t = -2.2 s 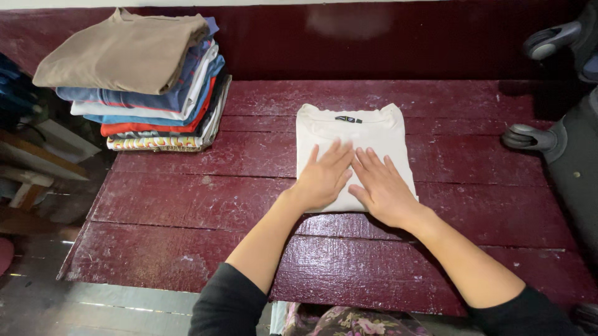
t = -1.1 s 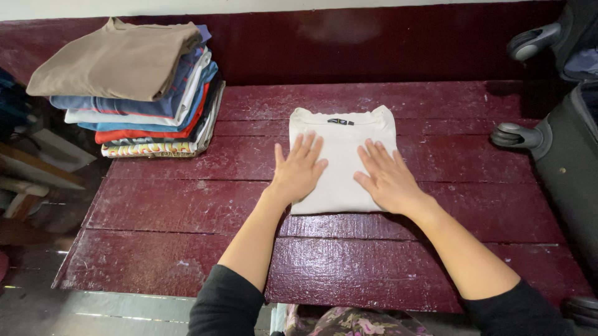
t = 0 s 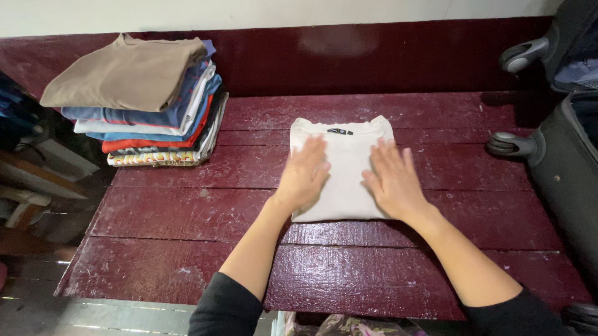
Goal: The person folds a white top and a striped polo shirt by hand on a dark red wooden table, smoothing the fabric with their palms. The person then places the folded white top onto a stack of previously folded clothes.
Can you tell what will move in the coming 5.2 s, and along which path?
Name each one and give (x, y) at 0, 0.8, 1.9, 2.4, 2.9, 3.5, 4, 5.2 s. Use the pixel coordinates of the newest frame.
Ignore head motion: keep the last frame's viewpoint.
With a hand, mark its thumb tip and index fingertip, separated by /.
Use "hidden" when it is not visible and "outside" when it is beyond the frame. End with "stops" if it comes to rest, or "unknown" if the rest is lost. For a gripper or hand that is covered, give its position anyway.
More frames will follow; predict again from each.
left hand: (326, 164)/(319, 140) (327, 172)/(324, 148) (326, 172)/(324, 148) (327, 173)/(324, 149) (325, 172)/(323, 149) (351, 187)/(350, 160) (347, 183)/(347, 153) (313, 161)/(302, 138)
right hand: (364, 172)/(375, 146) (345, 196)/(349, 164) (359, 167)/(374, 138) (353, 174)/(361, 148) (341, 191)/(335, 165) (358, 182)/(363, 155) (354, 182)/(359, 151) (365, 168)/(380, 141)

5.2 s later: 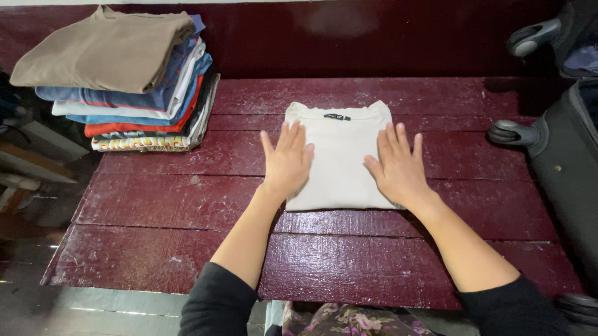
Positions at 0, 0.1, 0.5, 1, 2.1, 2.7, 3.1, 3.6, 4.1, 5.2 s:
left hand: (312, 150)/(302, 125) (325, 159)/(320, 132) (326, 160)/(320, 134) (344, 175)/(345, 148) (328, 161)/(321, 133) (314, 151)/(302, 125) (331, 168)/(329, 142) (350, 183)/(352, 156) (316, 153)/(309, 131) (350, 153)/(343, 130)
right hand: (365, 158)/(381, 130) (364, 161)/(377, 130) (349, 175)/(358, 144) (342, 182)/(350, 150) (352, 167)/(366, 138) (356, 159)/(372, 130) (348, 173)/(355, 143) (344, 183)/(349, 147) (354, 160)/(365, 134) (354, 151)/(357, 129)

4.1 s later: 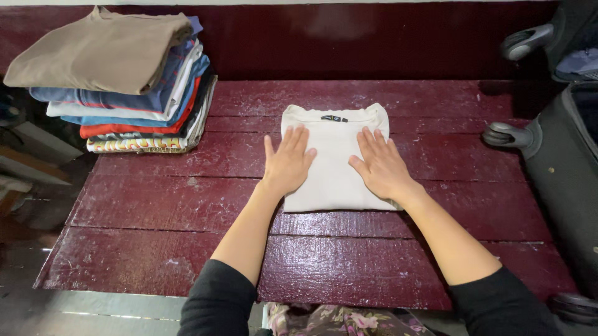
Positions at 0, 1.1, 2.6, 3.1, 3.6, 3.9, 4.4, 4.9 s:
white folded top: (337, 159) (337, 159) (295, 114) (47, 2) (73, 20) (78, 30) (47, 47) (47, 47)
left hand: (313, 151)/(305, 128) (347, 151)/(340, 127) (255, 103)/(242, 85) outside (57, 26)/(42, 4) (67, 40)/(51, 17) (98, 37)/(106, 30) (88, 18)/(105, 29)
right hand: (351, 158)/(362, 131) (350, 149)/(354, 127) (350, 106)/(364, 93) outside (144, 19)/(164, 2) (138, 23)/(163, 8) (91, 75)/(91, 36) (113, 62)/(116, 34)

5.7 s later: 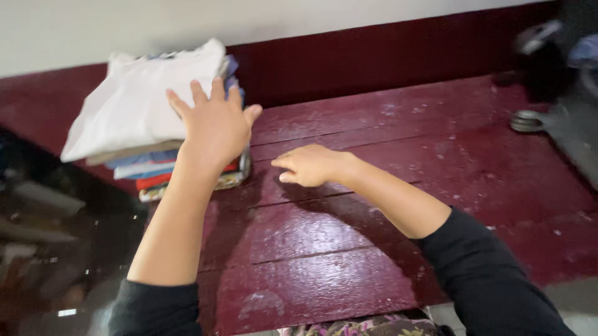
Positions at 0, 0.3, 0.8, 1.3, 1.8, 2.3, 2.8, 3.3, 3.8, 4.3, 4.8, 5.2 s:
light blue and navy striped polo shirt: hidden outside outside outside outside (431, 99) (387, 142) (358, 156) (367, 161) (357, 178) (358, 183) (378, 177)
left hand: (255, 108)/(231, 90) (298, 133)/(281, 104) (540, 177)/(559, 143) outside (563, 43)/(596, 26) (230, 54)/(238, 30) (328, 162)/(335, 143) (265, 164)/(267, 161) (272, 162)/(281, 149) (330, 170)/(332, 154) (381, 165)/(391, 153) (388, 135)/(391, 139)
right hand: (282, 178)/(274, 161) (327, 173)/(318, 154) outside outside outside (443, 100)/(431, 86) (404, 155)/(400, 132) (426, 164)/(423, 155) (458, 146)/(458, 149) (436, 176)/(440, 180) (428, 196)/(405, 169) (441, 154)/(423, 144)

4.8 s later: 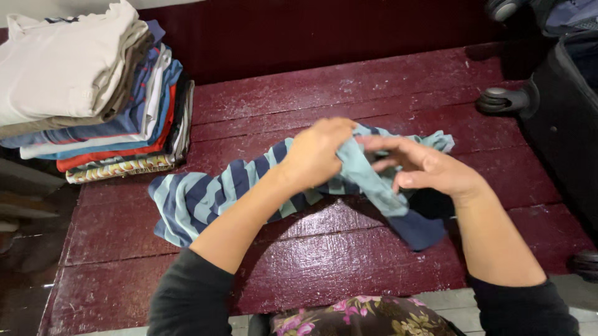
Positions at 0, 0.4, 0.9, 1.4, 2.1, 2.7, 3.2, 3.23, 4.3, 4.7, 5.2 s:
light blue and navy striped polo shirt: (313, 177) (323, 176) (315, 155) (306, 119) (373, 191) (366, 192) (349, 200) (350, 200) (353, 191) (359, 181) (333, 124)
left hand: (345, 154)/(355, 139) (342, 122)/(346, 127) (304, 99)/(296, 97) (160, 59)/(154, 47) (370, 198)/(375, 183) (257, 217)/(260, 192) (245, 189)/(238, 184) (253, 189)/(247, 181) (229, 172)/(229, 161) (296, 181)/(298, 164) (155, 65)/(141, 31)
right hand: (396, 190)/(372, 158) (412, 142)/(394, 129) (425, 164)/(419, 137) (426, 45)/(421, 24) (447, 123)/(419, 115) (417, 118)/(399, 98) (455, 182)/(445, 161) (456, 182)/(444, 160) (511, 110)/(516, 107) (524, 90)/(523, 84) (494, 4)/outside

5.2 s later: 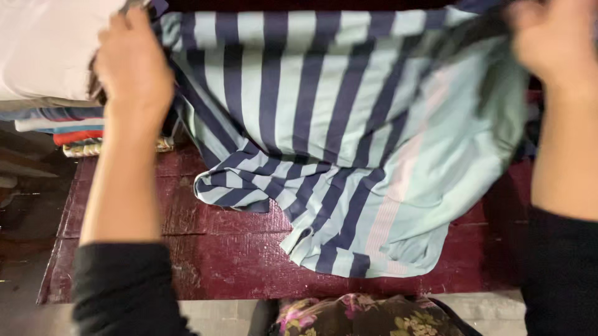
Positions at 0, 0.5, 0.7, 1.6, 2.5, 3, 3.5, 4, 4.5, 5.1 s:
light blue and navy striped polo shirt: (336, 135) (341, 159) (338, 152) (334, 186) (332, 180) (331, 180) (333, 181) (334, 177) (322, 169) (335, 171)
left hand: (148, 60)/(134, 21) (255, 186)/(252, 153) (226, 197)/(223, 172) (243, 203)/(244, 181) (235, 200)/(225, 173) (235, 199)/(224, 172) (231, 202)/(219, 173) (181, 227)/(160, 221) (130, 256)/(127, 243) (249, 111)/(239, 90)
right hand: (523, 19)/outside (425, 160)/(434, 128) (420, 180)/(424, 151) (389, 223)/(389, 186) (506, 178)/(490, 170) (524, 189)/(560, 194) (448, 179)/(465, 151) (393, 156)/(393, 131) (389, 138)/(394, 110) (390, 104)/(404, 78)

